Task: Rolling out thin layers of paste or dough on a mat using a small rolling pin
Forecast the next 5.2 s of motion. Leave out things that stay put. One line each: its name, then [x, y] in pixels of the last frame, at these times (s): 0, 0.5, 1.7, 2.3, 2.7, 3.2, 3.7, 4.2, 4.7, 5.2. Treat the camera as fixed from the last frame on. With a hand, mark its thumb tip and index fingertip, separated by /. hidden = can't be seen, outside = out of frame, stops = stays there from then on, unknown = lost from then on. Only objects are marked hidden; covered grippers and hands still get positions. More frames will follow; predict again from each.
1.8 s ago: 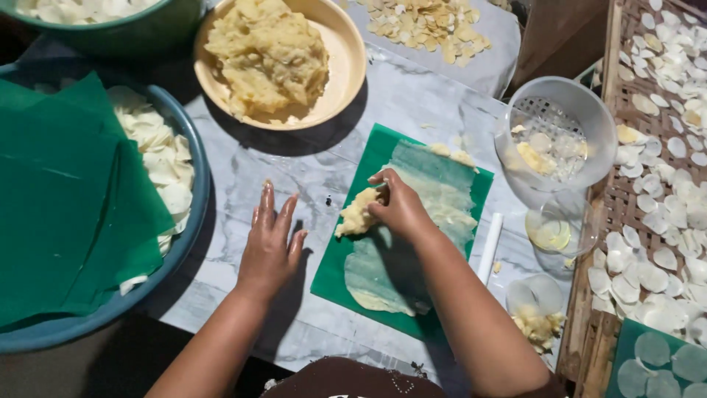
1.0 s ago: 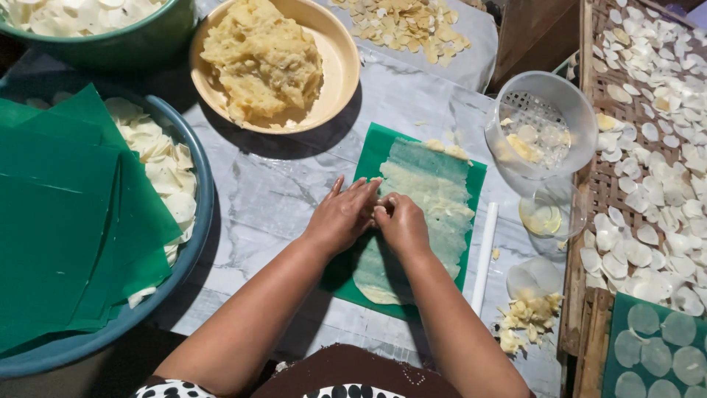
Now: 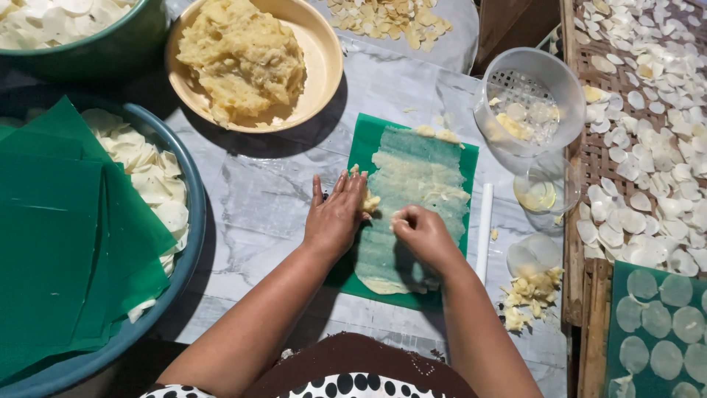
small white rolling pin: [484, 238] [484, 238] [495, 245] [394, 209] [371, 208] [377, 217] [388, 197] [382, 199] [382, 192] [387, 197]
small lump of yellow dough: [367, 200] [365, 198] [361, 200] [356, 186] stops
left hand: [367, 218]/[364, 175] [367, 215]/[359, 172] [354, 201]/[334, 164] [347, 177]/[336, 148] [342, 176]/[333, 146] [339, 196]/[331, 163] [342, 170]/[334, 145] [337, 175]/[331, 147] [347, 167]/[339, 138] [344, 173]/[338, 143]
right hand: [397, 224]/[392, 223] [376, 206]/[369, 191] [484, 283]/[494, 263] [387, 215]/[386, 190] [381, 218]/[395, 193] [388, 240]/[382, 217] [397, 212]/[392, 196] [388, 217]/[385, 195] [385, 187]/[402, 164] [349, 215]/[358, 204]

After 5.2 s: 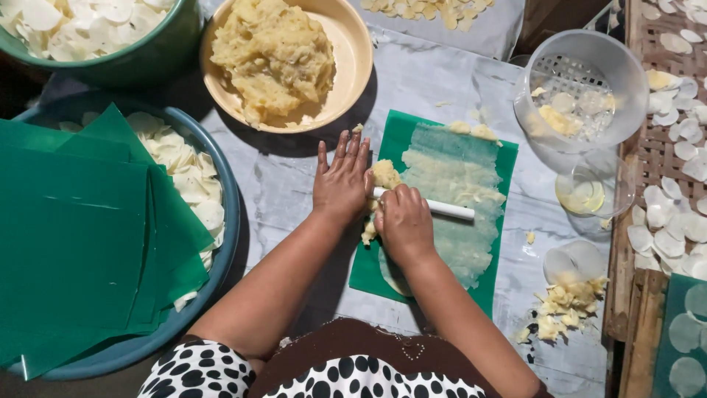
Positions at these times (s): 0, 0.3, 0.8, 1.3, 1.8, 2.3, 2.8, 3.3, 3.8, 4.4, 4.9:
small white rolling pin: [415, 202] [414, 203] [414, 203] [418, 207] [410, 219] [403, 230] [414, 203] [415, 202] [415, 196] [412, 212] [405, 216]
left hand: [372, 172]/[367, 141] [371, 172]/[366, 140] [369, 174]/[365, 141] [370, 177]/[363, 146] [368, 187]/[360, 154] [363, 193]/[351, 162] [369, 166]/[362, 134] [375, 163]/[368, 129] [373, 158]/[360, 128] [366, 172]/[359, 141] [364, 179]/[355, 148]
right hand: [377, 214]/[386, 204] [423, 235]/[421, 227] [506, 286]/[503, 263] [430, 226]/[420, 203] [409, 229]/[419, 198] [405, 242]/[409, 228] [422, 219]/[417, 196] [421, 192]/[440, 167] [418, 180]/[441, 158] [418, 210]/[435, 184] [412, 211]/[427, 186]

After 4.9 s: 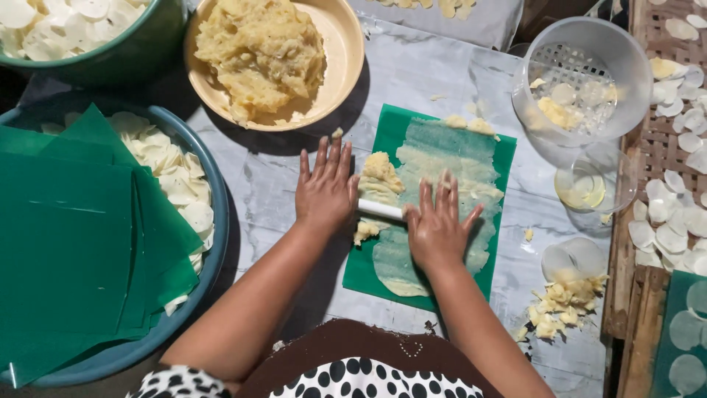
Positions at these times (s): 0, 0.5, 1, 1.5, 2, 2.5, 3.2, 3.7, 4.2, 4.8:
small white rolling pin: [401, 214] [398, 227] [432, 194] [426, 200] [407, 216] [404, 223] [407, 208] [405, 211] [407, 211] [403, 227]
left hand: [359, 177]/[349, 145] [352, 218]/[346, 184] [365, 229]/[363, 223] [354, 205]/[357, 174] [362, 190]/[357, 157] [366, 194]/[350, 157] [364, 171]/[357, 142] [361, 176]/[352, 147] [359, 176]/[350, 144] [356, 203]/[351, 166]
right hand: [409, 209]/[424, 183] [413, 244]/[410, 219] [456, 252]/[464, 228] [458, 252]/[464, 224] [416, 230]/[414, 200] [407, 226]/[417, 193] [418, 224]/[409, 201] [421, 231]/[410, 206] [416, 226]/[410, 205] [402, 234]/[417, 202]

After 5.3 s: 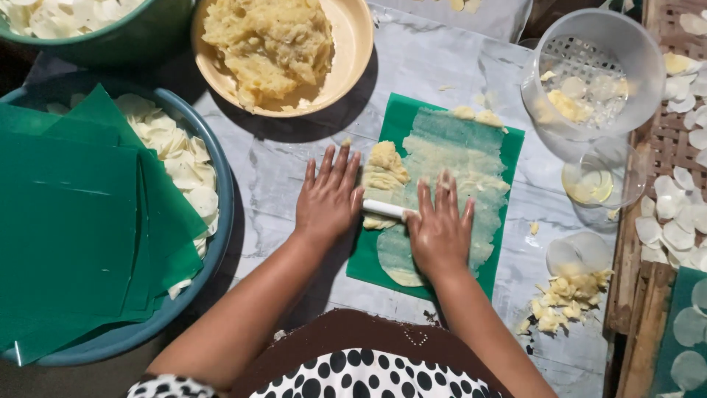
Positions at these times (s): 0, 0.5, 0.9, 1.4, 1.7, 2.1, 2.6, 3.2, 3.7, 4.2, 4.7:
small white rolling pin: [404, 213] [401, 234] [407, 201] [415, 193] [418, 181] [414, 186] [409, 196] [404, 197] [404, 200] [405, 211] [403, 216]
left hand: [362, 190]/[357, 154] [360, 203]/[354, 169] [368, 146]/[355, 107] [381, 138]/[372, 97] [378, 147]/[377, 110] [371, 164]/[368, 131] [365, 159]/[357, 123] [360, 170]/[353, 137] [358, 180]/[350, 150] [362, 172]/[357, 142] [357, 177]/[354, 144]
right hand: [407, 212]/[421, 182] [406, 235]/[415, 206] [420, 173]/[437, 150] [425, 211]/[419, 189] [432, 170]/[447, 139] [421, 201]/[420, 181] [419, 182]/[433, 158] [411, 197]/[427, 167] [406, 209]/[421, 176] [421, 230]/[413, 208] [408, 218]/[424, 188]

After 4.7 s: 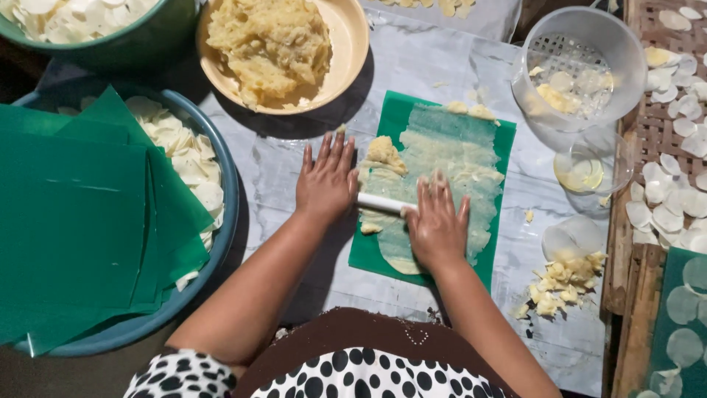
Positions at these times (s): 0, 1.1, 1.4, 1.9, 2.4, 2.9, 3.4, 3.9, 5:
small white rolling pin: [402, 208] [399, 223] [395, 221] [394, 224] [396, 224] [401, 207] [406, 172] [399, 206] [390, 244]
left hand: [357, 171]/[352, 141] [348, 207]/[339, 173] [348, 205]/[341, 173] [346, 210]/[342, 182] [355, 202]/[349, 172] [360, 159]/[347, 127] [372, 138]/[365, 106] [357, 186]/[349, 155] [349, 211]/[342, 176]
right hand: [407, 210]/[421, 181] [402, 245]/[426, 213] [393, 243]/[423, 211] [412, 241]/[403, 219] [400, 226]/[410, 195] [406, 185]/[426, 158] [409, 148]/[430, 125] [416, 203]/[425, 185] [387, 250]/[403, 219]

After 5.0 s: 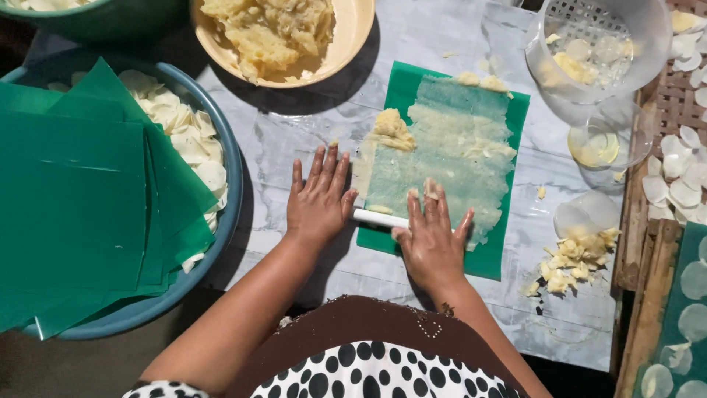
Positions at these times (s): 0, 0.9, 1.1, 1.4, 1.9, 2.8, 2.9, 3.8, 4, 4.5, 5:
small white rolling pin: [398, 223] [401, 215] [401, 215] [404, 214] [409, 200] [393, 251] [396, 241] [396, 184] [399, 190] [428, 175] [434, 151]
left hand: [356, 191]/[348, 155] [363, 171]/[349, 140] [359, 176]/[350, 144] [362, 178]/[354, 143] [360, 177]/[351, 144] [331, 236]/[341, 220] [335, 220]/[344, 210] [327, 180]/[338, 165] [330, 190]/[339, 176] [377, 160]/[379, 150] [400, 119]/[389, 83]
right hand: [395, 230]/[410, 198] [406, 231]/[397, 207] [409, 230]/[397, 207] [417, 210]/[424, 177] [423, 223]/[415, 197] [417, 270]/[411, 246] [417, 263]/[410, 236] [484, 241]/[492, 231] [496, 260]/[504, 247] [435, 198]/[434, 169] [430, 135]/[446, 109]

